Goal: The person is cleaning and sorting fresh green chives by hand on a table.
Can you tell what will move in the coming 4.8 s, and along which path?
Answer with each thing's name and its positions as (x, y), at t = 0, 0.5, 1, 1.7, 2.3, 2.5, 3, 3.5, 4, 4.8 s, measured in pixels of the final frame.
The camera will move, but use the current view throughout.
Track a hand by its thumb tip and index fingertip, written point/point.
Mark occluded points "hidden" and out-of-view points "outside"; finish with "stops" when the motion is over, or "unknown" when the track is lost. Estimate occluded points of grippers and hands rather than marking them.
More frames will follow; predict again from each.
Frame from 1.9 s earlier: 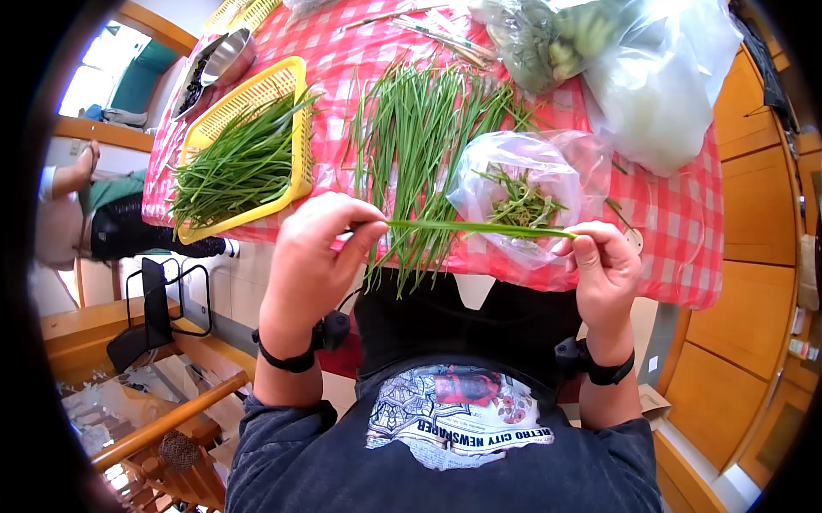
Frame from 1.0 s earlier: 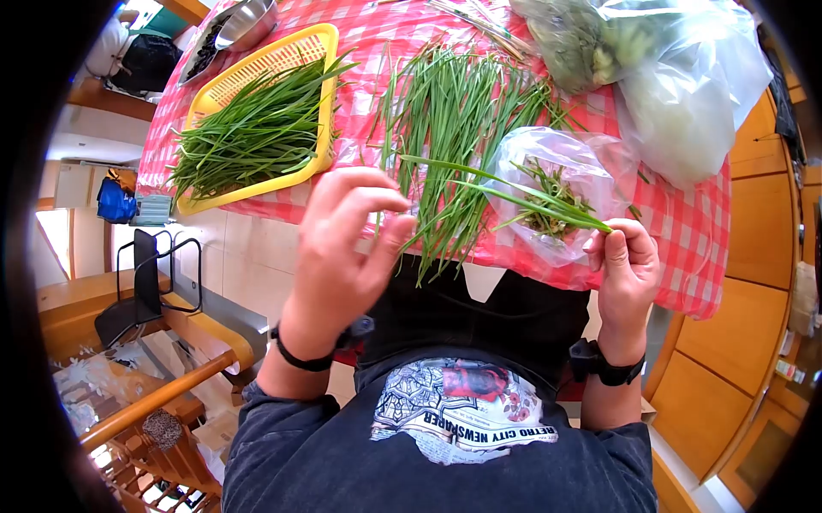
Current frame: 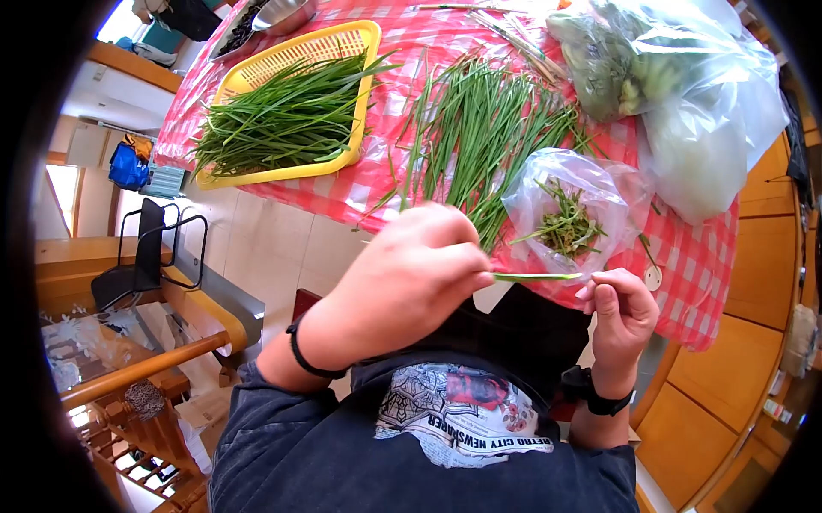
green chive stalk: (503, 276) (254, 119) hidden hidden hidden hidden hidden hidden hidden hidden
green chive stalk: hidden hidden hidden hidden hidden hidden (462, 46) (494, 97) (422, 164) (416, 202)
left hand: (482, 277)/(478, 266) (197, 116)/(214, 110) (255, 116)/(261, 108) (486, 93)/(438, 78) (468, 86)/(427, 80) (467, 82)/(431, 69) (458, 47)/(452, 22) (483, 108)/(480, 97) (539, 192)/(540, 180) (537, 224)/(536, 215)
right hand: (595, 283)/(591, 272) (633, 254)/(617, 269) (628, 249)/(619, 259) (618, 247)/(614, 253) (618, 248)/(615, 254) (618, 248)/(614, 253) (617, 246)/(614, 253) (616, 245)/(613, 253) (617, 255)/(626, 242) (573, 241)/(578, 233)

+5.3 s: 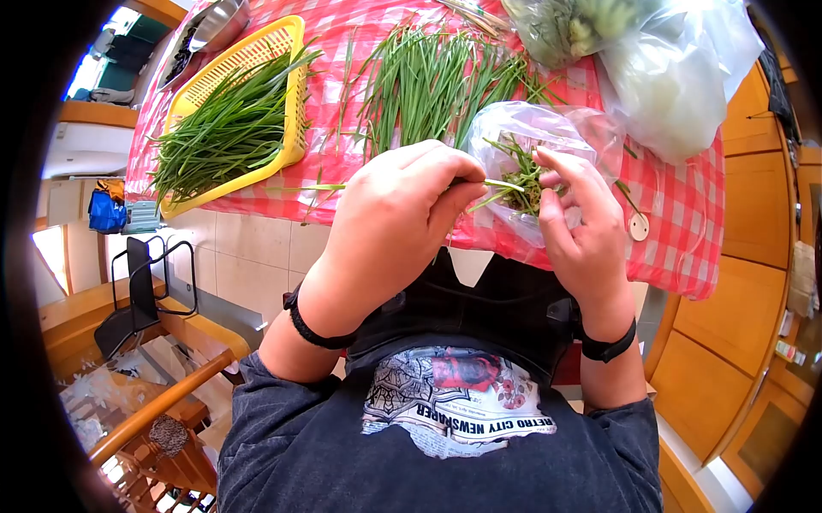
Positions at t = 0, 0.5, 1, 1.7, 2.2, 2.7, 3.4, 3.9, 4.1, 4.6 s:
green chive stalk: (339, 187) (468, 172) (409, 144) (434, 152) (371, 200) (346, 182) (364, 177) (348, 173) (355, 175) (347, 175)
left hand: (472, 184)/(470, 172) (442, 167)/(444, 154) (244, 114)/(236, 118) (520, 226)/(530, 206) (505, 199)/(508, 189) (483, 177)/(479, 167) (498, 196)/(498, 187) (485, 182)/(477, 171) (493, 190)/(485, 179) (485, 187)/(474, 178)
right hand: (544, 185)/(544, 159) (537, 189)/(540, 180) (564, 184)/(562, 180) (547, 192)/(542, 186) (532, 201)/(527, 196) (557, 194)/(552, 200) (518, 206)/(517, 193) (552, 191)/(543, 205) (535, 186)/(533, 181) (548, 185)/(544, 194)

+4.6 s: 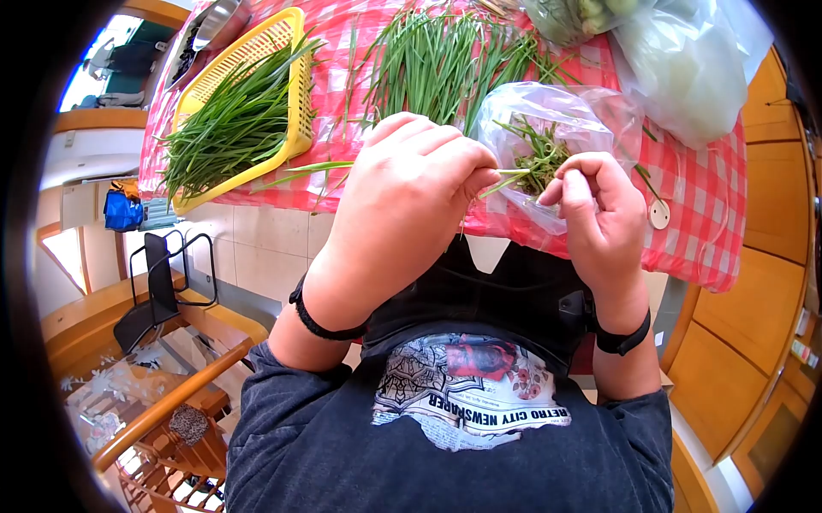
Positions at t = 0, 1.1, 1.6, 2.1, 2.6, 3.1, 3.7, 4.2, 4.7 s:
green chive stalk: (347, 164) (362, 158) (357, 156) (369, 165) (369, 170) (361, 169) (366, 160) (368, 161) (355, 162)
left hand: (493, 172)/(481, 162) (499, 183)/(495, 175) (499, 176)/(491, 168) (502, 193)/(496, 181) (502, 193)/(496, 181) (505, 186)/(493, 180) (505, 190)/(505, 177) (502, 193)/(502, 181) (494, 184)/(491, 172)
right hand: (562, 169)/(558, 179) (534, 189)/(529, 183) (548, 187)/(542, 191) (524, 194)/(525, 185) (534, 190)/(535, 169) (542, 190)/(543, 184) (543, 193)/(540, 186) (531, 197)/(532, 188) (535, 189)/(530, 179)

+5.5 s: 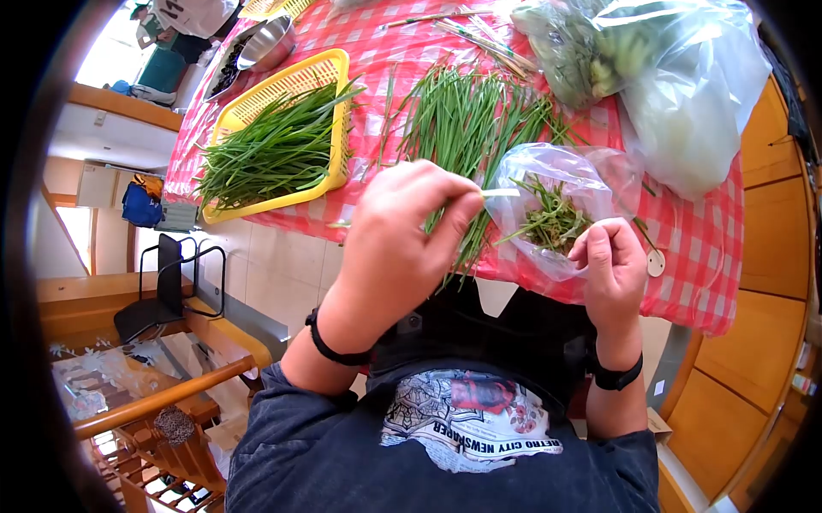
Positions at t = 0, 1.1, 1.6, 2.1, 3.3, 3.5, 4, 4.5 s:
green chive stalk: (488, 194) (414, 209) (393, 224) (394, 219) (390, 227) (376, 274) (285, 185) (236, 131)
left hand: (473, 199)/(464, 193) (530, 231)/(535, 220) (519, 244)/(519, 231) (516, 240)/(519, 231) (519, 245)/(515, 236) (516, 238)/(508, 231) (479, 204)/(478, 197) (154, 159)/(165, 158)
right hand: (588, 222)/(581, 235) (555, 254)/(563, 230) (546, 247)/(547, 240) (532, 248)/(532, 235) (558, 239)/(551, 246) (591, 227)/(585, 246) (608, 229)/(604, 229) (603, 226)/(599, 226)

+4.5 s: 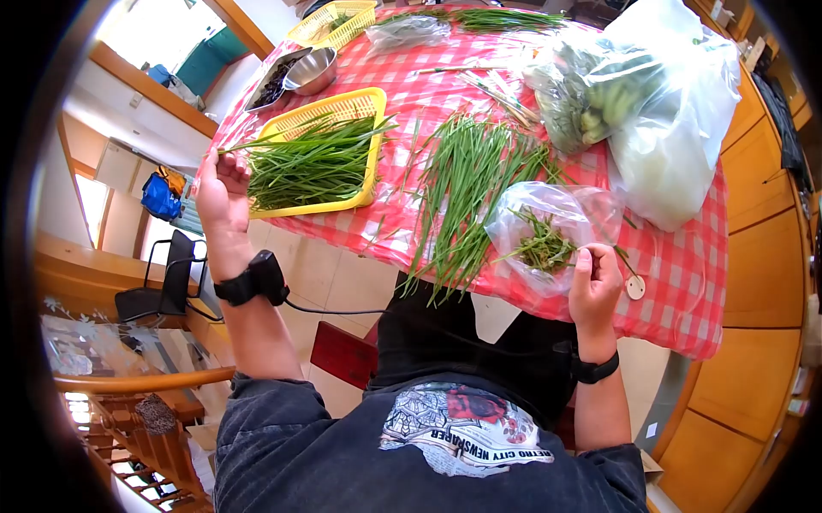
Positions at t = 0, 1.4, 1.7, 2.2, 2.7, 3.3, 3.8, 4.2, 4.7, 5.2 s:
thin green chive stalk: hidden hidden hidden hidden (449, 127) (418, 119) (430, 175) (441, 223) (434, 217) (493, 224)
left hand: (213, 146)/(224, 148) (456, 151)/(448, 125) (452, 140)/(447, 124) (470, 131)/(464, 118) (461, 101)/(448, 88) (396, 45)/(385, 36) (507, 119)/(531, 104) (524, 240)/(543, 216) (522, 249)/(533, 229) (505, 190)/(504, 175)
right hand: (584, 248)/(581, 250) (587, 258)/(577, 252) (584, 254)/(577, 249) (582, 250)/(578, 248) (583, 248)/(579, 246) (584, 248)/(580, 247) (584, 249)/(579, 248) (566, 264)/(582, 236) (535, 248)/(533, 246) (558, 242)/(555, 243)

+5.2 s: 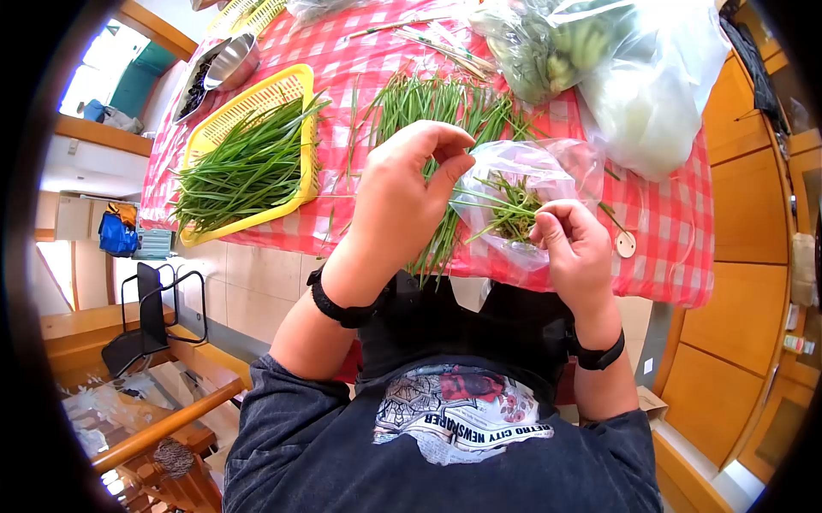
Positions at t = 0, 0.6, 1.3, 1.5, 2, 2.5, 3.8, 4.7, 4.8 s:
thin green chive stalk: (460, 200) (536, 221) (494, 208) (495, 209) (496, 217) (490, 213) (492, 216) (477, 207) (472, 207)
left hand: (470, 162)/(468, 144) (522, 210)/(540, 177) (487, 213)/(482, 205) (488, 215)/(483, 208) (486, 222)/(476, 220) (478, 215)/(470, 216) (481, 219)/(477, 212) (466, 209)/(462, 200) (461, 209)/(455, 201)
right hand: (540, 213)/(537, 213) (557, 204)/(548, 208) (537, 214)/(534, 227) (537, 213)/(542, 179) (522, 212)/(520, 214) (537, 205)/(532, 216) (554, 207)/(543, 215) (539, 209)/(532, 206) (538, 209)/(532, 206)

